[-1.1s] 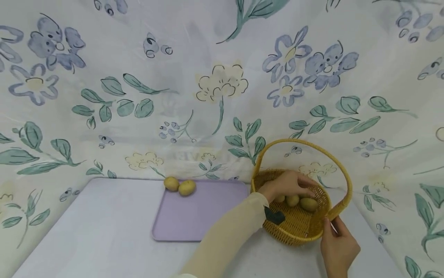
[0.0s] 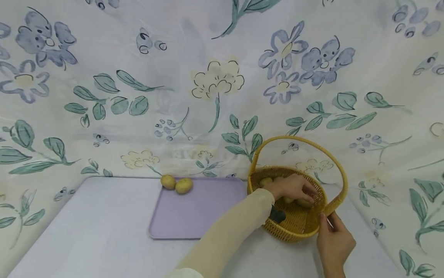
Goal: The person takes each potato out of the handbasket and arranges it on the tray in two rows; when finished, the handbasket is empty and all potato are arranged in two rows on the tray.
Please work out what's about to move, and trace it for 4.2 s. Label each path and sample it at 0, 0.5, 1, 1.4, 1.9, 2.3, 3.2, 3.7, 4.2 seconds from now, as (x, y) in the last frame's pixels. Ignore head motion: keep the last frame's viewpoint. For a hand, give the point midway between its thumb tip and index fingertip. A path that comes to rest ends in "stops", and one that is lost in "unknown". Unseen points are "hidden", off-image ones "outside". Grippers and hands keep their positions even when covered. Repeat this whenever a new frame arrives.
oval brownish potato: (305, 202) (307, 202) (307, 204) (306, 204) (306, 204) (306, 204) (308, 199) (313, 198) (311, 196)
left hand: (312, 199) (307, 202) (306, 202) (307, 205) (306, 206) (306, 206) (308, 200) (313, 198) (310, 195)

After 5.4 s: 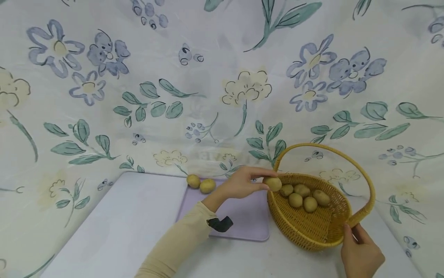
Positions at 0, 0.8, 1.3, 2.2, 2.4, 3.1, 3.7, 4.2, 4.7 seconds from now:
oval brownish potato: (273, 184) (233, 181) (223, 182) (223, 186) (223, 187) (224, 188) (223, 192) (222, 196) (222, 196)
left hand: (269, 183) (230, 180) (219, 182) (221, 186) (221, 187) (222, 188) (229, 186) (245, 182) (268, 183)

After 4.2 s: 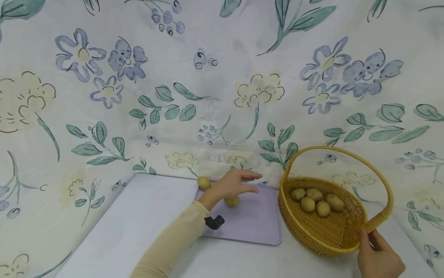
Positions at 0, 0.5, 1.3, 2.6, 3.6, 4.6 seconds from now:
left hand: (257, 184) (280, 186) (309, 187) (335, 181) (335, 173) (330, 196)

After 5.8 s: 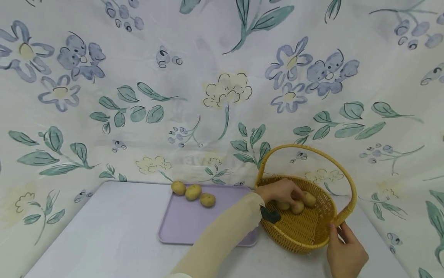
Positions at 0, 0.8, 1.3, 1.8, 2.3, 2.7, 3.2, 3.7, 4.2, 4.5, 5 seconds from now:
round yellow potato: (297, 207) (297, 208) (296, 209) (298, 210) (301, 207) (305, 203) (306, 201) (277, 189) (245, 187) (235, 188) (226, 192)
left hand: (298, 205) (297, 207) (296, 210) (298, 211) (300, 209) (304, 205) (303, 201) (274, 189) (242, 187) (232, 189) (224, 193)

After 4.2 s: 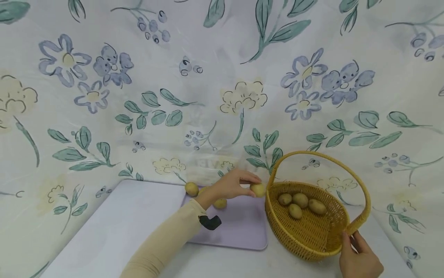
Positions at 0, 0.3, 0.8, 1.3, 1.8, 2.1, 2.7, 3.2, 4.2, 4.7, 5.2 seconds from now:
round yellow potato: (257, 190) (248, 191) (239, 195) (238, 200) stops
left hand: (255, 190) (245, 192) (236, 195) (236, 200) (235, 203) (235, 204) (235, 204) (240, 190) (285, 185) (304, 189) (313, 187)

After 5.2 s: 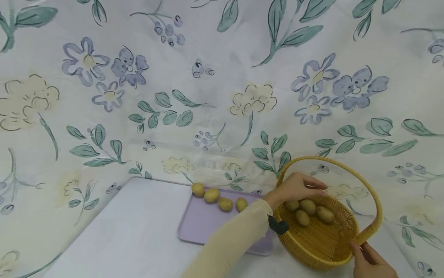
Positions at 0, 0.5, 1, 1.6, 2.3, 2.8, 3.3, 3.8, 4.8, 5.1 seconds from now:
left hand: (322, 192) (325, 188) (322, 187) (322, 196) (312, 216) (308, 219) (307, 220) (305, 222) (306, 218) (307, 215)

